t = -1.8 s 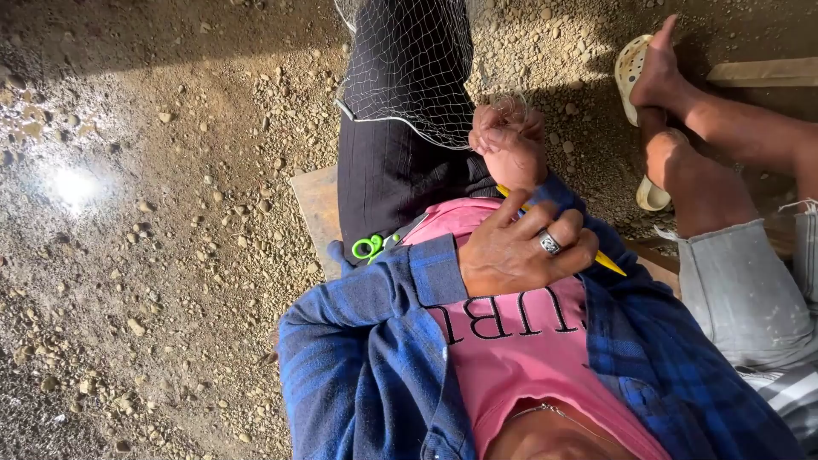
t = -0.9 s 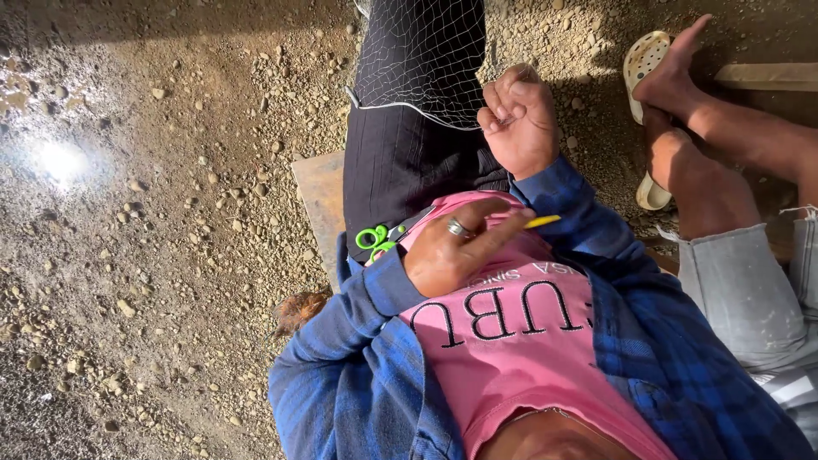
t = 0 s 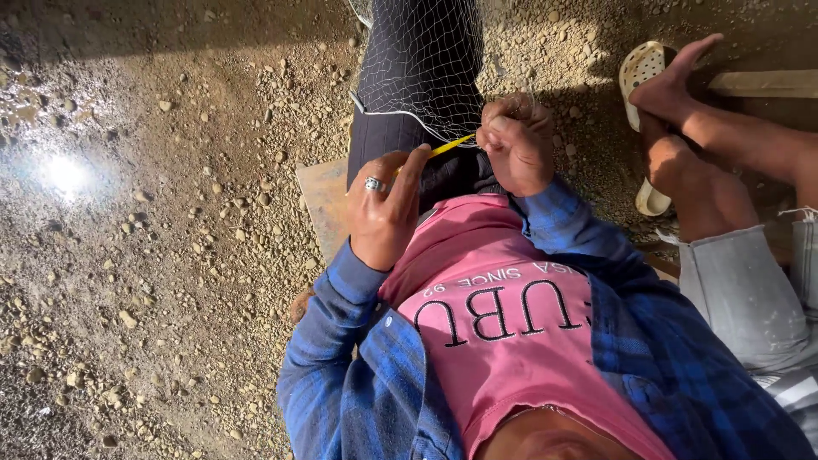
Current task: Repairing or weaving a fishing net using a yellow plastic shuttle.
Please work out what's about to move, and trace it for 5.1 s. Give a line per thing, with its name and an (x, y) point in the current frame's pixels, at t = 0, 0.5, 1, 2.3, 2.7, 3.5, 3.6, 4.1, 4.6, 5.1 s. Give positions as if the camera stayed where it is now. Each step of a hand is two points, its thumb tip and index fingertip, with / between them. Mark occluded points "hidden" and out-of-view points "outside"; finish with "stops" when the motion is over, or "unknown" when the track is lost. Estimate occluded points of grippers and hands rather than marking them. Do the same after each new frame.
yellow plastic netting shuttle: (415, 160) (452, 139) (482, 128) (360, 148) (405, 137) (321, 222) (339, 214) (430, 227) (435, 231) (375, 133)
white mesh fishing net: (422, 72) (431, 63) (442, 50) (421, 73) (422, 75) (421, 69) (420, 68) (411, 67) (410, 64) (409, 72)
left hand: (414, 168)/(431, 146) (442, 148)/(469, 126) (478, 150)/(493, 136) (375, 135)/(420, 123) (448, 139)/(457, 129) (341, 227)/(349, 191) (364, 218)/(365, 183) (457, 237)/(447, 250) (450, 253)/(447, 255) (408, 128)/(432, 116)
right hand: (491, 119)/(487, 118) (493, 127)/(490, 115) (473, 129)/(482, 128) (481, 113)/(478, 113) (479, 122)/(477, 123) (475, 113)/(473, 111) (474, 112)/(472, 111) (451, 129)/(451, 121) (457, 141)/(463, 119) (486, 105)/(477, 133)

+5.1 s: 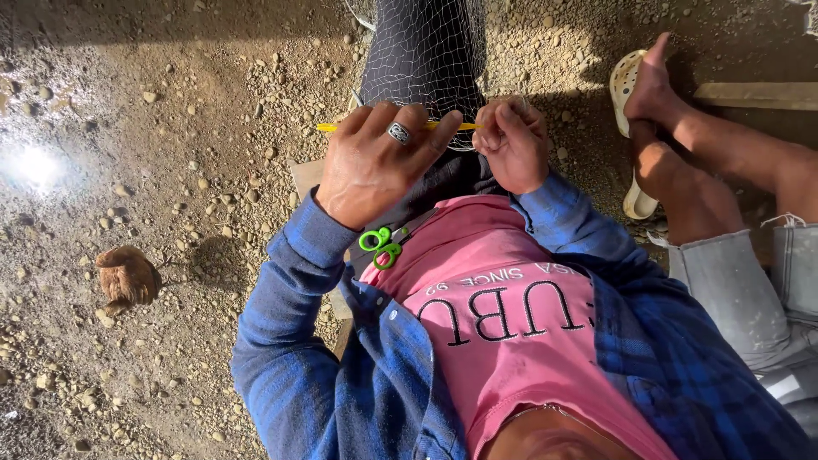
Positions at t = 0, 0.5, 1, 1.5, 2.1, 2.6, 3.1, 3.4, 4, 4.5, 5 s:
yellow plastic netting shuttle: (396, 126) (422, 124) (480, 268) (415, 239) (434, 129) (441, 115) (448, 113) (423, 108) (427, 161) (416, 176) (409, 177)
white mesh fishing net: (424, 66) (431, 61) (428, 62) (423, 64) (422, 63) (427, 55) (427, 52) (431, 51) (429, 61) (428, 65) (440, 56)
left hand: (430, 123)/(456, 112) (465, 132)/(469, 131) (491, 292)/(511, 283) (437, 239)/(439, 206) (465, 122)/(461, 109) (479, 110)/(448, 121) (482, 106)/(461, 117) (464, 88)/(463, 82) (454, 150)/(453, 130) (435, 148)/(445, 141) (420, 156)/(434, 140)
right hand: (501, 103)/(490, 132) (499, 116)/(491, 144) (485, 121)/(470, 128) (471, 131)/(462, 123) (472, 128)/(475, 129) (464, 123)/(476, 139) (464, 123)/(467, 126) (484, 119)/(477, 119) (528, 90)/(506, 98) (520, 78)/(496, 43) (543, 68)/(533, 65)

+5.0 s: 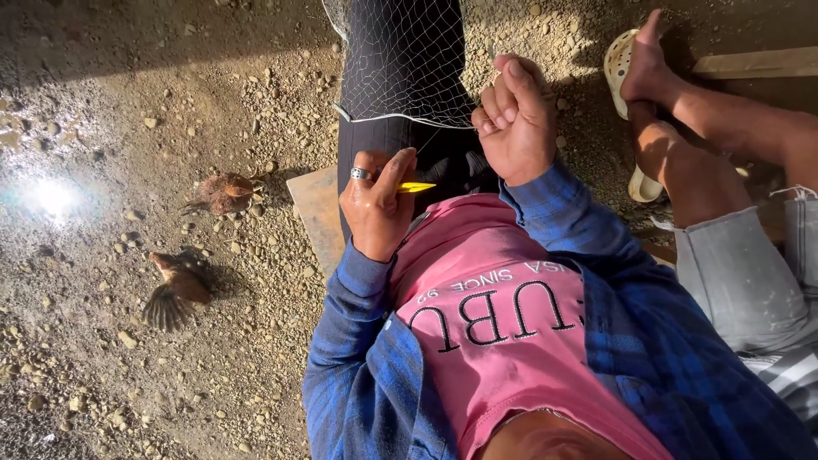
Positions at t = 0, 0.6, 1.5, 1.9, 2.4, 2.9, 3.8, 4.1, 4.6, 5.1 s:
yellow plastic netting shuttle: (390, 188) (380, 190) (382, 200) (406, 152) (411, 146) (408, 146) (425, 179) (421, 180) (399, 184) (389, 158)
white mesh fishing net: (406, 66) (405, 72) (404, 67) (402, 64) (401, 64) (397, 65) (391, 71) stops
left hand: (400, 166)/(411, 149) (402, 163)/(404, 152) (415, 174)/(420, 167) (424, 152)/(418, 115) (429, 133)/(431, 99) (423, 131)/(430, 99) (462, 177)/(485, 162) (430, 168)/(467, 143) (414, 156)/(413, 136) (413, 123)/(422, 118)
right hand: (510, 68)/(500, 66) (498, 75)/(491, 88) (503, 75)/(492, 81) (496, 82)/(489, 85) (491, 92)/(483, 94) (486, 94)/(478, 96) (470, 104)/(463, 109) (469, 104)/(464, 110) (466, 98)/(458, 104) (460, 104)/(454, 103)

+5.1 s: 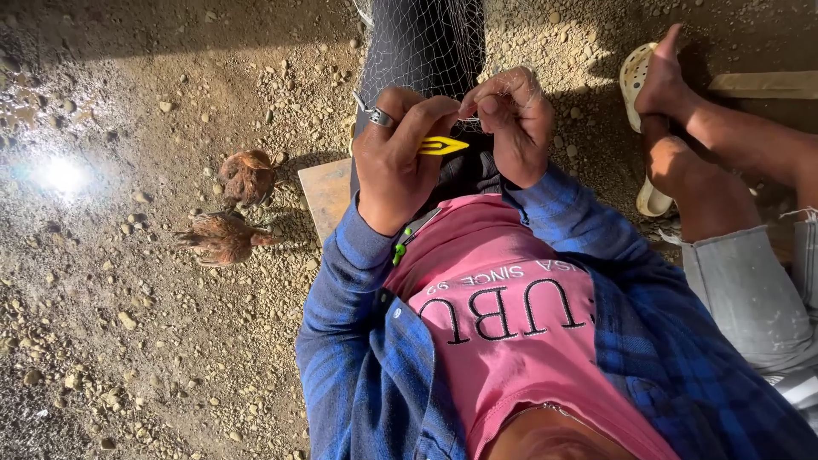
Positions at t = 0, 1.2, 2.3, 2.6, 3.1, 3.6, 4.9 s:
yellow plastic netting shuttle: (415, 147) (427, 137) (61, 87) (34, 97) (309, 189) (411, 144) (445, 114)
left hand: (441, 114)/(452, 108) (451, 126)/(454, 90) unknown
right hand: (488, 99)/(481, 98) (488, 101)/(476, 102) (472, 89)/(467, 96) (472, 90)/(467, 96) (478, 85)/(472, 94) (480, 86)/(470, 95) (474, 93)/(458, 84)

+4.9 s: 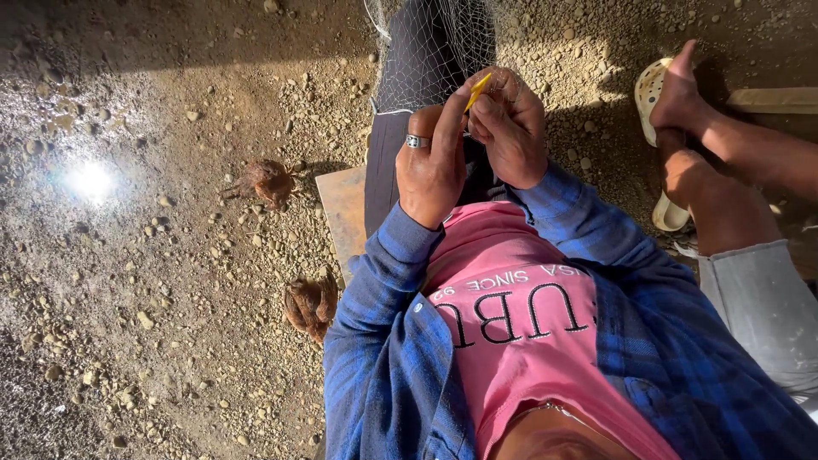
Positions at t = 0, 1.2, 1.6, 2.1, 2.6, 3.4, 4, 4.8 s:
yellow plastic netting shuttle: (455, 119) (94, 183) (123, 267) (185, 342) (383, 238) (483, 241) (488, 233) (509, 228)
white mesh fishing net: (435, 61) (436, 63) (435, 65) (434, 69) (434, 71) (434, 85) stops
left hand: (452, 127)/(460, 94) outside/(120, 187) outside/(139, 301) (148, 370)/(159, 362) (400, 238)/(398, 193) (502, 244)/(517, 218) (509, 236)/(520, 209) (539, 236)/(537, 211)
right hand: (483, 98)/(468, 89) (492, 72)/(485, 82) (482, 83)/(472, 91) (465, 107)/(486, 116) (482, 97)/(481, 92) (483, 136)/(482, 128) (494, 127)/(501, 119) (514, 119)/(517, 114)

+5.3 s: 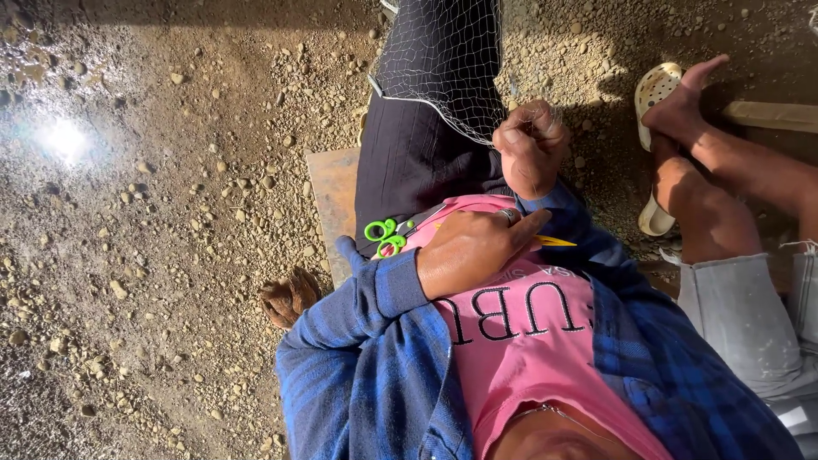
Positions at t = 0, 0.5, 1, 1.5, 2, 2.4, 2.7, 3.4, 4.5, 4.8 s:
yellow plastic netting shuttle: (505, 236) (440, 130) (426, 111) (449, 111) (529, 193) (439, 133) (425, 123) (423, 259) (438, 214) (439, 211)
white mesh fishing net: (440, 69) (447, 64) (456, 57) (462, 54) (465, 45) (457, 48) (454, 51) (449, 60) (442, 66) (444, 66)
left hand: (531, 242)/(542, 216) (449, 132)/(482, 109) (436, 106)/(460, 94) (456, 109)/(489, 105) (527, 209)/(549, 204) (485, 136)/(496, 133) (475, 122)/(470, 128) (441, 279)/(460, 270) (456, 217)/(481, 192) (457, 212)/(482, 189)
right hand: (506, 127)/(508, 126) (512, 110)/(506, 110) (508, 100)/(494, 97) (498, 112)/(491, 106) (502, 114)/(493, 111) (495, 107)/(488, 107) (492, 109)/(484, 110) (489, 111)/(481, 113) (479, 137)/(476, 133) (495, 115)/(490, 112)

